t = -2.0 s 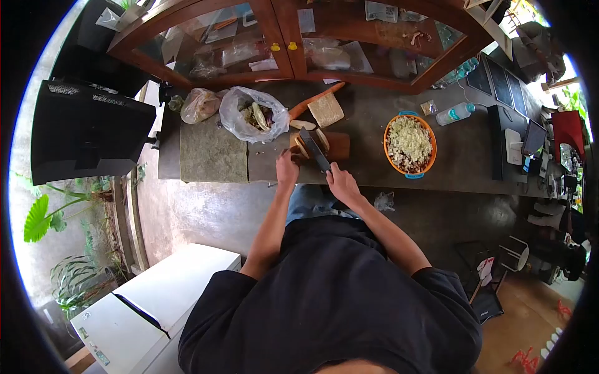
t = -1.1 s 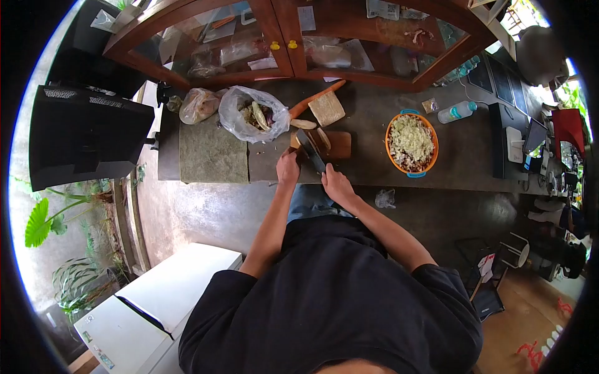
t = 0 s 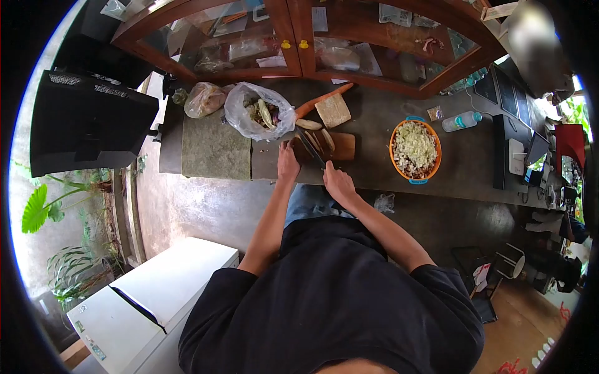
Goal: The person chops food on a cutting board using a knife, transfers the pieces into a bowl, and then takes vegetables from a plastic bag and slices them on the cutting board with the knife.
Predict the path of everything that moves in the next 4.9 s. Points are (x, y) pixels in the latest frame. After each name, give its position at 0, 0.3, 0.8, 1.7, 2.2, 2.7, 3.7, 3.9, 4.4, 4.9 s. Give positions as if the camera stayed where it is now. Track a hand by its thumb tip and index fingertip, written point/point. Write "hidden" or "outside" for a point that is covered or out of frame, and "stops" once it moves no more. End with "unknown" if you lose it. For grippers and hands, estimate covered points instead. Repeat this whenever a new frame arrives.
dark cleaver knife: (312, 150) (310, 148) (310, 147) (314, 152) (319, 158) (325, 166) (314, 148) stops
left hand: (293, 156)/(293, 139) (294, 154)/(292, 140) (295, 155)/(292, 140) (299, 160)/(300, 150) (299, 159)/(301, 146) (297, 158)/(299, 150) (298, 159)/(297, 156) (298, 160)/(300, 151) (298, 161)/(299, 147) (305, 158)/(305, 144)
right hand: (325, 174)/(329, 166) (324, 173)/(327, 162) (322, 167)/(326, 160) (328, 175)/(332, 166) (334, 179)/(338, 174) (340, 190)/(345, 184) (328, 169)/(333, 161) stops

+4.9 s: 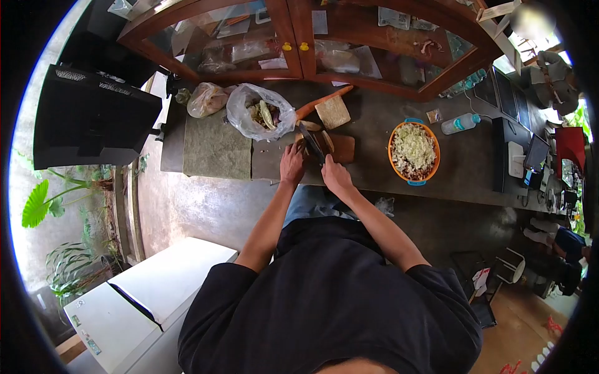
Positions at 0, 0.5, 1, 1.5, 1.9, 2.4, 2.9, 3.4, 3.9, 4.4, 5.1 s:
dark cleaver knife: (313, 144) (313, 146) (315, 146) (330, 151) (330, 155) (315, 157) (307, 156) (335, 149) (353, 151) (349, 148) (333, 154)
tan tempeh slice: (307, 146) (307, 146) (305, 145) (311, 144) (310, 142) (299, 141) (288, 143) stops
tan tempeh slice: (328, 141) (328, 141) (328, 141) (328, 141) (328, 141) (328, 141) (328, 141) (328, 141) (328, 141) (326, 138) (309, 145)
left hand: (305, 158)/(304, 144) (306, 158)/(304, 146) (306, 158)/(303, 143) (308, 154)/(303, 141) (312, 149)/(303, 138) (300, 147)/(295, 139) (289, 148)/(285, 141) (308, 149)/(303, 139) (334, 149)/(332, 128) (330, 141)/(328, 126) (310, 151)/(303, 141)
right hand: (325, 166)/(329, 162) (325, 168)/(330, 162) (326, 166)/(331, 163) (341, 173)/(346, 171) (340, 179)/(345, 176) (324, 175)/(329, 177) (320, 173)/(324, 171) (340, 171)/(348, 170) (354, 172)/(360, 175) (353, 171)/(358, 172) (342, 173)/(348, 174)

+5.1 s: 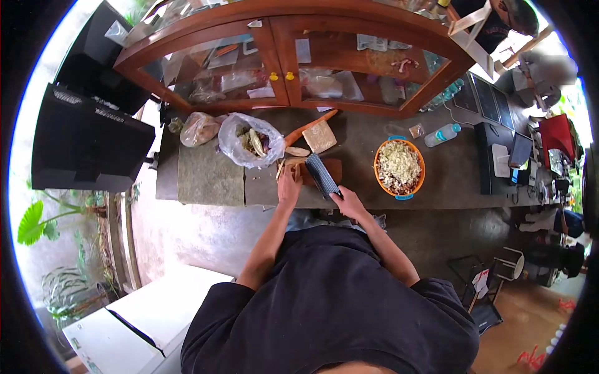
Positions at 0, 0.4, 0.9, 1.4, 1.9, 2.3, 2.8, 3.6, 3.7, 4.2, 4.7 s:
dark cleaver knife: (322, 177) (317, 174) (310, 177) (307, 177) (300, 169) (302, 173) (314, 188) (315, 179) stops
right hand: (332, 194)/(337, 195) (329, 193)/(335, 193) (323, 196)/(329, 194) (320, 197)/(326, 194) (316, 190)/(318, 186) (317, 193)/(320, 189) (333, 210)/(336, 207) (329, 199)/(333, 195) stops

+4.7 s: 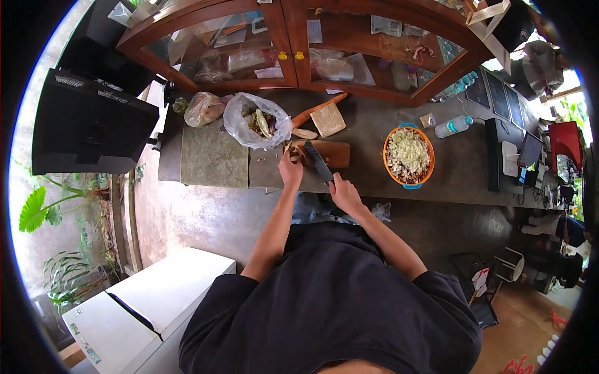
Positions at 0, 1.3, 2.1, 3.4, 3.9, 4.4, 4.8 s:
dark cleaver knife: (318, 162) (305, 154) (315, 167) (318, 162) (320, 161) (313, 158) (311, 158)
right hand: (331, 184)/(336, 180) (318, 176)/(319, 172) (329, 190)/(334, 183) (332, 184)/(336, 180) (333, 182)/(339, 180) (323, 179)/(329, 177) (322, 179)/(327, 176)

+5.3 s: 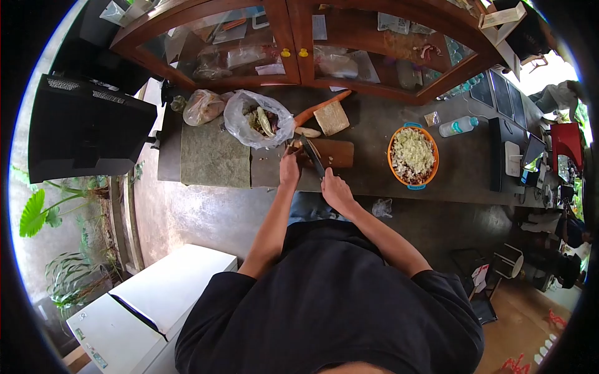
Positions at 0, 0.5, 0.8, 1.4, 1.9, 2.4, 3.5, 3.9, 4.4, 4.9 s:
dark cleaver knife: (314, 157) (313, 156) (313, 156) (314, 156) (321, 169) (326, 176) (335, 165) (330, 165) (314, 166) (309, 164)
tan tempeh slice: (307, 151) (309, 149) (310, 149) (310, 148) (309, 149) (310, 150) (309, 150) (307, 149) (293, 149) (285, 153)
left hand: (302, 157)/(303, 148) (293, 154)/(299, 148) (294, 155)/(298, 148) (293, 154)/(295, 147) (295, 151)/(298, 150) (297, 156)/(303, 148) (308, 154)/(299, 148) (308, 150)/(301, 143) (296, 153)/(290, 145) (285, 154)/(280, 148)
right hand: (324, 179)/(329, 178) (324, 179)/(328, 177) (322, 180)/(326, 177) (325, 179)/(330, 176) (333, 192)/(337, 187) (340, 199)/(345, 196) (347, 184)/(351, 183) (340, 182)/(345, 185) (325, 180)/(331, 183) (322, 179)/(328, 180)

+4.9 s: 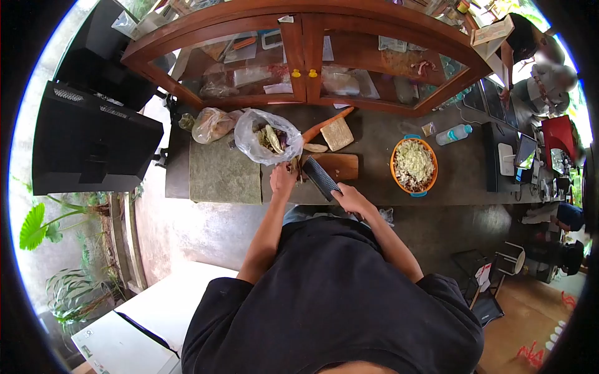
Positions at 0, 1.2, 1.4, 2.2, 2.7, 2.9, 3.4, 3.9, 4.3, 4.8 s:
dark cleaver knife: (320, 179) (351, 165) (346, 165) (341, 169) (345, 161) (348, 162) (348, 163) (348, 166) (338, 166) (329, 174)
tan tempeh slice: (315, 148) (319, 148) (319, 150) (320, 157) (320, 161) (320, 163) (319, 163) (319, 168) (319, 172) (317, 172)
left hand: (295, 170)/(289, 164) (317, 151)/(318, 145) (316, 149)/(317, 148) (314, 154)/(318, 148) (318, 160)/(315, 154) (319, 163)/(316, 157) (319, 164)/(315, 159) (317, 169)/(311, 162) (315, 174)/(308, 167) (313, 171)/(309, 168)
right hand: (333, 192)/(338, 193) (354, 183)/(356, 188) (350, 185)/(354, 189) (344, 189)/(347, 193) (349, 182)/(355, 186) (355, 182)/(360, 180) (357, 181)/(361, 178) (358, 184)/(363, 181) (347, 185)/(353, 187) (344, 195)/(349, 192)

